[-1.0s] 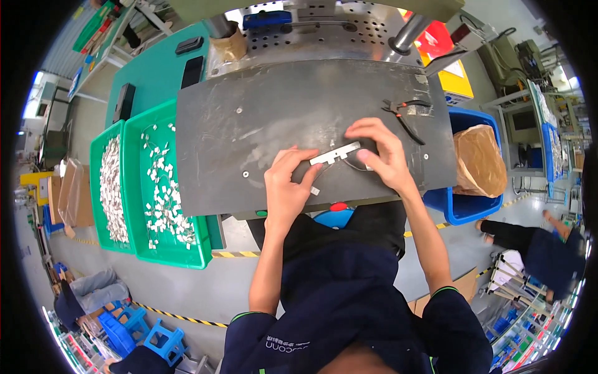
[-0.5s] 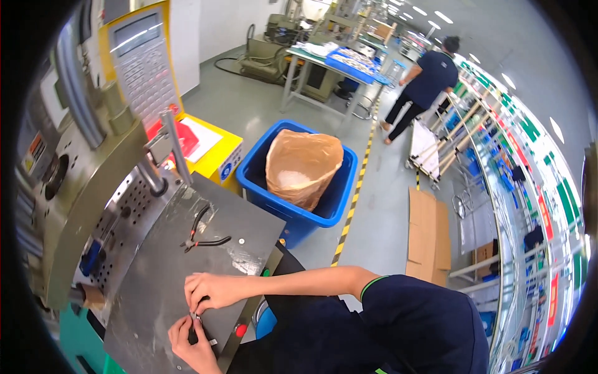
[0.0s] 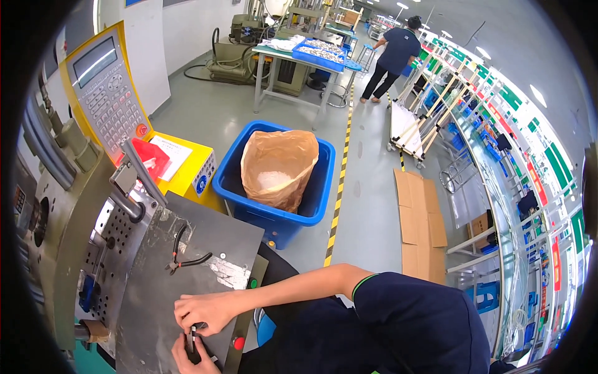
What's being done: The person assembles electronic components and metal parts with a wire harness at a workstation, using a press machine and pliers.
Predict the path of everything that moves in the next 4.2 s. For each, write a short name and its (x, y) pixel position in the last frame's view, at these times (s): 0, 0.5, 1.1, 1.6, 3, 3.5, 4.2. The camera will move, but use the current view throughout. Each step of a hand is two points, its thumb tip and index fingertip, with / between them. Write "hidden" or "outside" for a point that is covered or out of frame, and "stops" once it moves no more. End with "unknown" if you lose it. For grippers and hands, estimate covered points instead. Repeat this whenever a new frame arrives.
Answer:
metal strip fixture with wire harness: (192, 335) (196, 327) (195, 297) (195, 310) (145, 304) (145, 296) (146, 301)
left hand: (195, 337)/(183, 335) (206, 335)/(201, 335) (205, 308)/(198, 309) (204, 321)/(198, 321) (150, 314)/(147, 314) stops
right hand: (202, 335)/(195, 333) (208, 322)/(198, 321) (204, 293)/(200, 293) (206, 304)/(200, 304) (154, 299)/(153, 295) (154, 293)/(152, 289) (155, 297)/(154, 293)

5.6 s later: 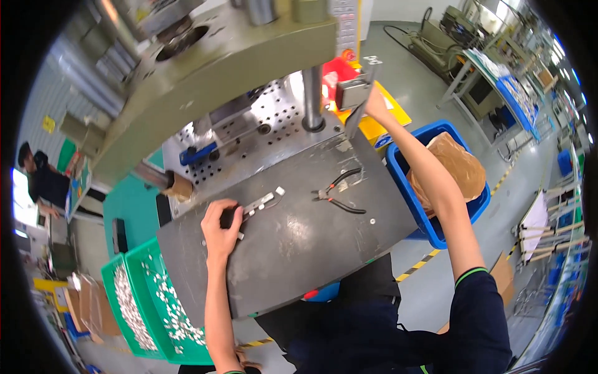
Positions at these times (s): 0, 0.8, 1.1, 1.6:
metal strip fixture with wire harness: (255, 205) (230, 210) stops
red plastic tray with white scraps: (338, 77) (432, 90) (394, 74) (360, 78)
left hand: (239, 209)/(233, 205) (211, 203)/(211, 202) (210, 203)/(210, 202) (216, 202)/(214, 202)
right hand: (349, 94)/(356, 74) (451, 98)/(452, 94) (418, 82)/(417, 80) (390, 87)/(391, 76)

